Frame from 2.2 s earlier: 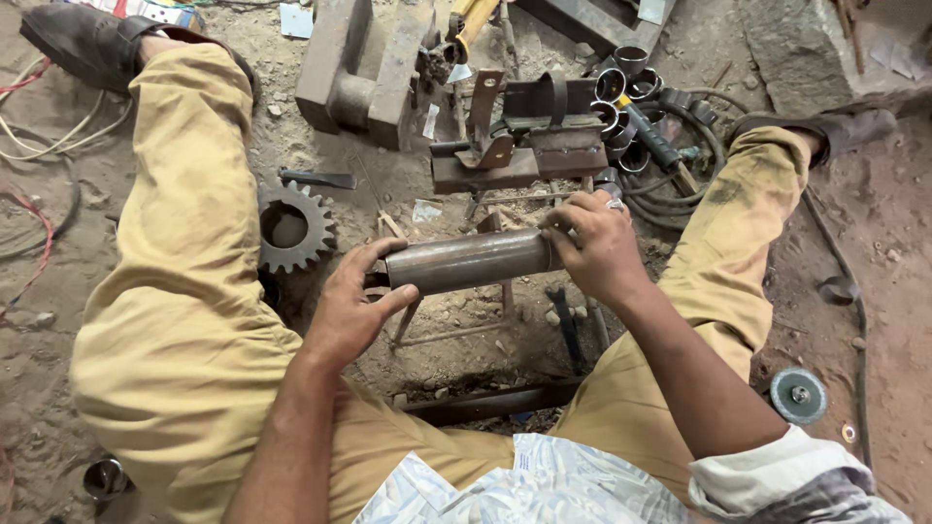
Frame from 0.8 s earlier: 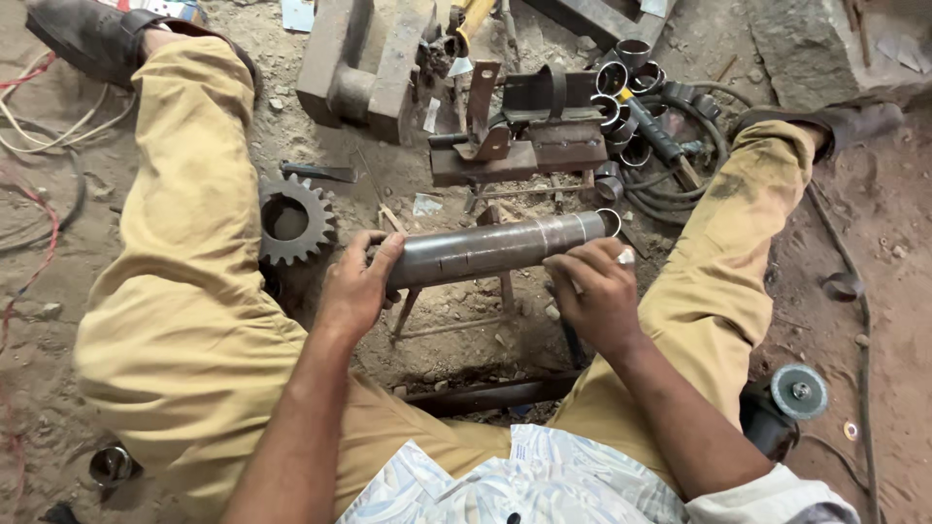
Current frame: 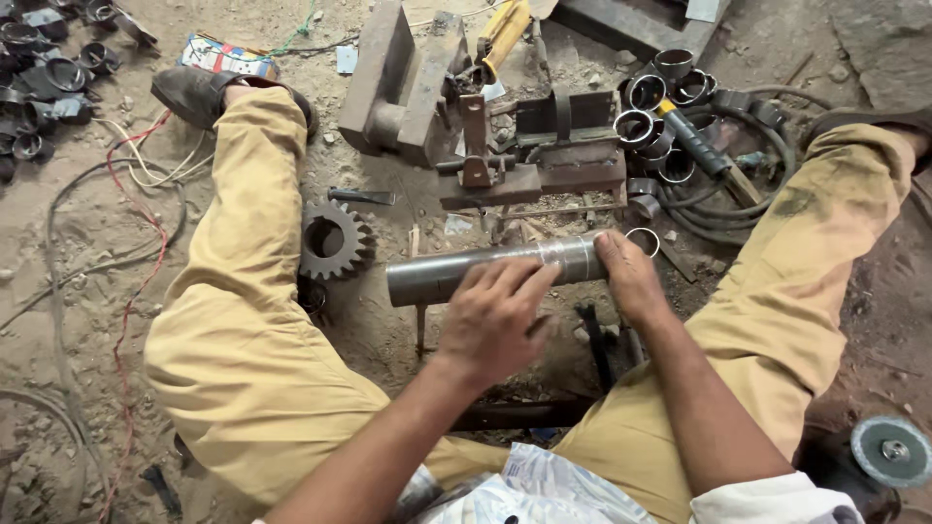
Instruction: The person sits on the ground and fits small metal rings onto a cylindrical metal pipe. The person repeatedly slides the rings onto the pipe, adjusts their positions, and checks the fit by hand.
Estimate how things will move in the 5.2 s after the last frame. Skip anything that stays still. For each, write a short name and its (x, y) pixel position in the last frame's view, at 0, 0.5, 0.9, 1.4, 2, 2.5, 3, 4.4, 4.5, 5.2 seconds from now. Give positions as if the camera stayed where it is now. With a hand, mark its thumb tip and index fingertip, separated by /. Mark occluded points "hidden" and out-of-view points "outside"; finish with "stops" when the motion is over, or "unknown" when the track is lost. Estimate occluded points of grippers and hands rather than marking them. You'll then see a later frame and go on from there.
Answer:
left hand: (550, 317)/(543, 260) (557, 290)/(547, 245) (539, 283)/(538, 239) (526, 295)/(523, 228) (549, 298)/(535, 238) (548, 296)/(534, 245) (549, 295)/(540, 231) (549, 291)/(540, 231) (550, 298)/(545, 224) (552, 290)/(535, 237)
right hand: (602, 232)/(588, 241) (606, 223)/(597, 232) (603, 222)/(595, 232) (611, 222)/(600, 242) (618, 229)/(601, 230) (618, 234)/(601, 230) stops

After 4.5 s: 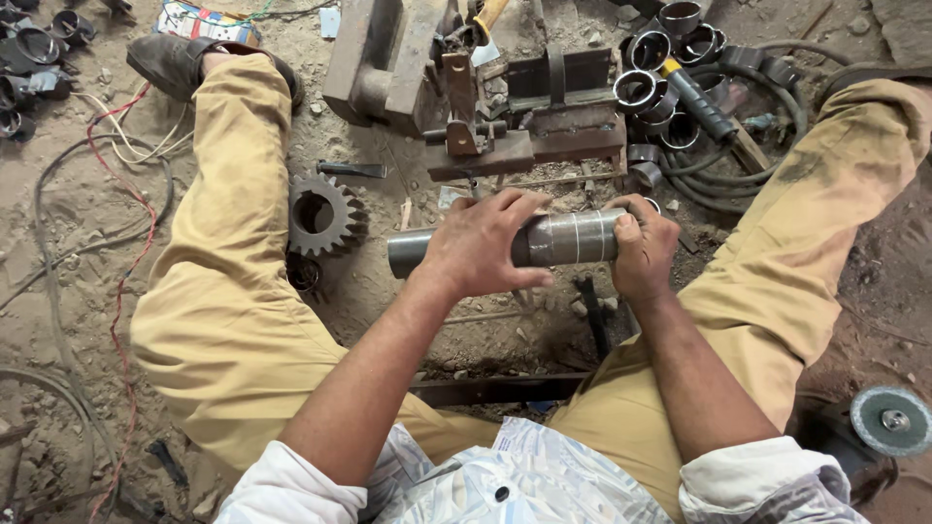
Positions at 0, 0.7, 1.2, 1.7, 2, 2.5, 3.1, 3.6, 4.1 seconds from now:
steel pipe with white marks: (505, 245) (506, 243) (506, 244) (507, 244) (506, 245) (497, 244) (496, 243) (475, 246) (482, 245)
left hand: (547, 283)/(542, 203) (550, 274)/(533, 217) (550, 273)/(532, 221) (551, 274)/(531, 219) (550, 275)/(532, 216) (491, 281)/(496, 215) (411, 295)/(400, 229) stops
right hand: (623, 218)/(606, 214) (625, 217)/(605, 213) (625, 218)/(606, 213) (625, 219)/(605, 213) (621, 219)/(604, 213) (615, 209)/(597, 208) (645, 199)/(616, 203) (656, 207)/(658, 191) (630, 215)/(627, 205)

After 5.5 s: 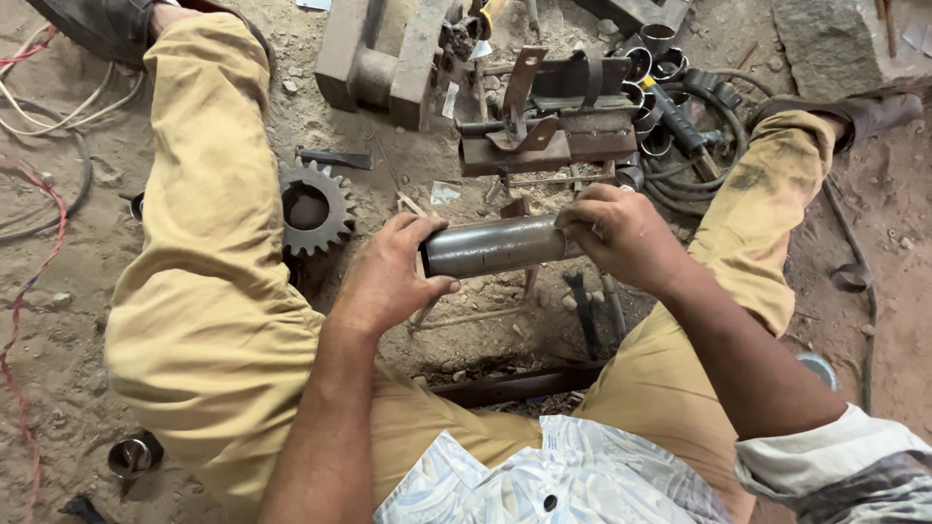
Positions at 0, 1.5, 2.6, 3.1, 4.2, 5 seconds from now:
small white marking chalk: (626, 191) (634, 189) (638, 202) (639, 198) (639, 206) (627, 188)
left hand: (460, 294)/(440, 222) (452, 286)/(432, 228) (443, 242)/(432, 230) (438, 231)/(424, 236) (449, 273)/(438, 216) (446, 278)/(438, 223)

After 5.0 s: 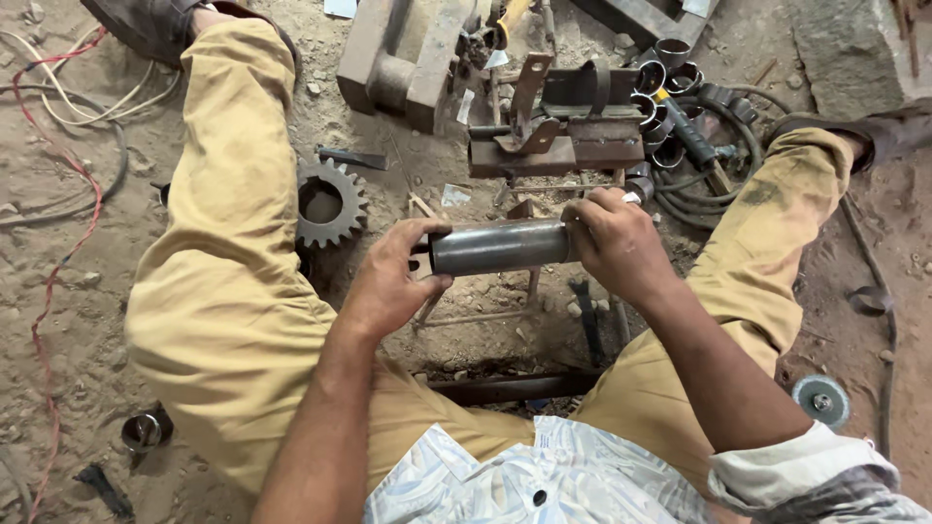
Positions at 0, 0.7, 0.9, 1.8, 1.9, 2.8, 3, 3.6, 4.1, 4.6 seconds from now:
small white marking chalk: (631, 198) (629, 192) (636, 206) (638, 206) (634, 199) (627, 206) (628, 197) (632, 198) (633, 250) (644, 230)
left hand: (451, 280)/(446, 227) (451, 256)/(441, 218) (446, 249)/(441, 217) (453, 273)/(442, 220) (455, 270)/(442, 219) (455, 286)/(446, 224) (454, 281)/(440, 224) (451, 254)/(431, 237) (444, 241)/(427, 240) (463, 259)/(435, 232)
right hand: (574, 225)/(571, 214) (571, 219)/(568, 210) (581, 238)/(573, 217) (580, 234)/(577, 225) (575, 226)/(573, 217) (570, 234)/(568, 222) (569, 225)/(568, 216) (571, 224)/(570, 215) (576, 268)/(575, 257) (636, 216)/(633, 210)

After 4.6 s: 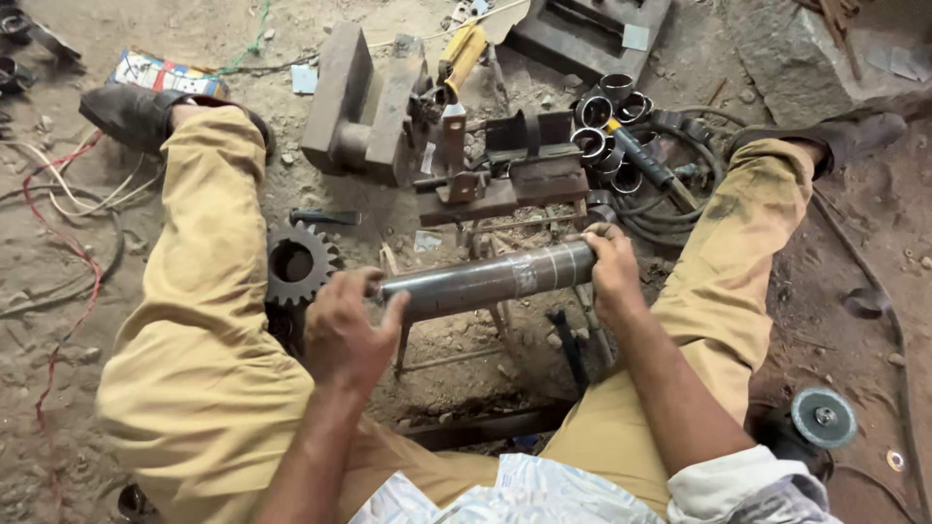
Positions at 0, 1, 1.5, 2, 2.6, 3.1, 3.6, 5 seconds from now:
steel pipe with white marks: (488, 281) (501, 254) stops
small white marking chalk: (584, 248) (604, 214) stops
left hand: (413, 298)/(386, 277) (510, 277)/(509, 248) (521, 289)/(518, 225) (528, 291)/(524, 221) (524, 293)/(518, 212) (523, 287)/(522, 210) (524, 291)/(518, 220) (525, 282)/(511, 219)
right hand: (590, 234)/(587, 229) (612, 216)/(611, 208) stops

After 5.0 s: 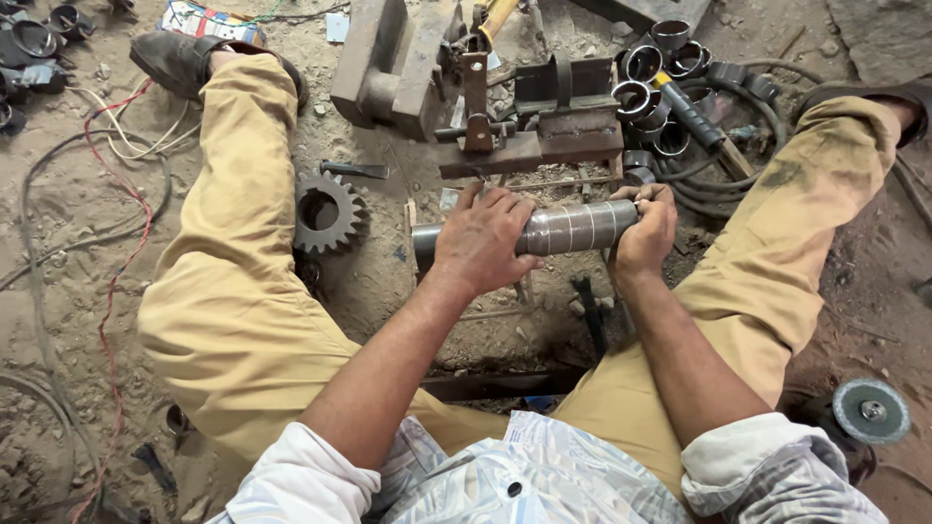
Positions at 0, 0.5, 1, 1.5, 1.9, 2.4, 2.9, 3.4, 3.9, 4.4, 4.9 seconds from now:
steel pipe with white marks: (524, 234) (528, 235) (521, 242) (509, 245) (502, 246) (500, 244) (505, 243) stops
small white marking chalk: (638, 204) (642, 203) (648, 207) (652, 216) (597, 194) (594, 190) (591, 183) (600, 199) (594, 201) (592, 183) (602, 208)
left hand: (538, 268)/(528, 200) (539, 267)/(530, 206) (522, 283)/(521, 201) (435, 287)/(432, 234) (431, 289)/(430, 238) (435, 292)/(427, 237) (439, 288)/(429, 234) (440, 279)/(428, 228) (446, 292)/(429, 230) (441, 291)/(432, 233) (444, 282)/(428, 232)
right hand: (645, 205)/(643, 194) (649, 206)/(647, 195) (655, 211)/(655, 200) (577, 232)/(574, 220) (527, 228)/(523, 216) (533, 232)/(529, 222) (528, 224)/(524, 212) (538, 232)/(534, 222) (534, 236)/(528, 222) (529, 219)/(529, 210) (539, 237)/(537, 226)

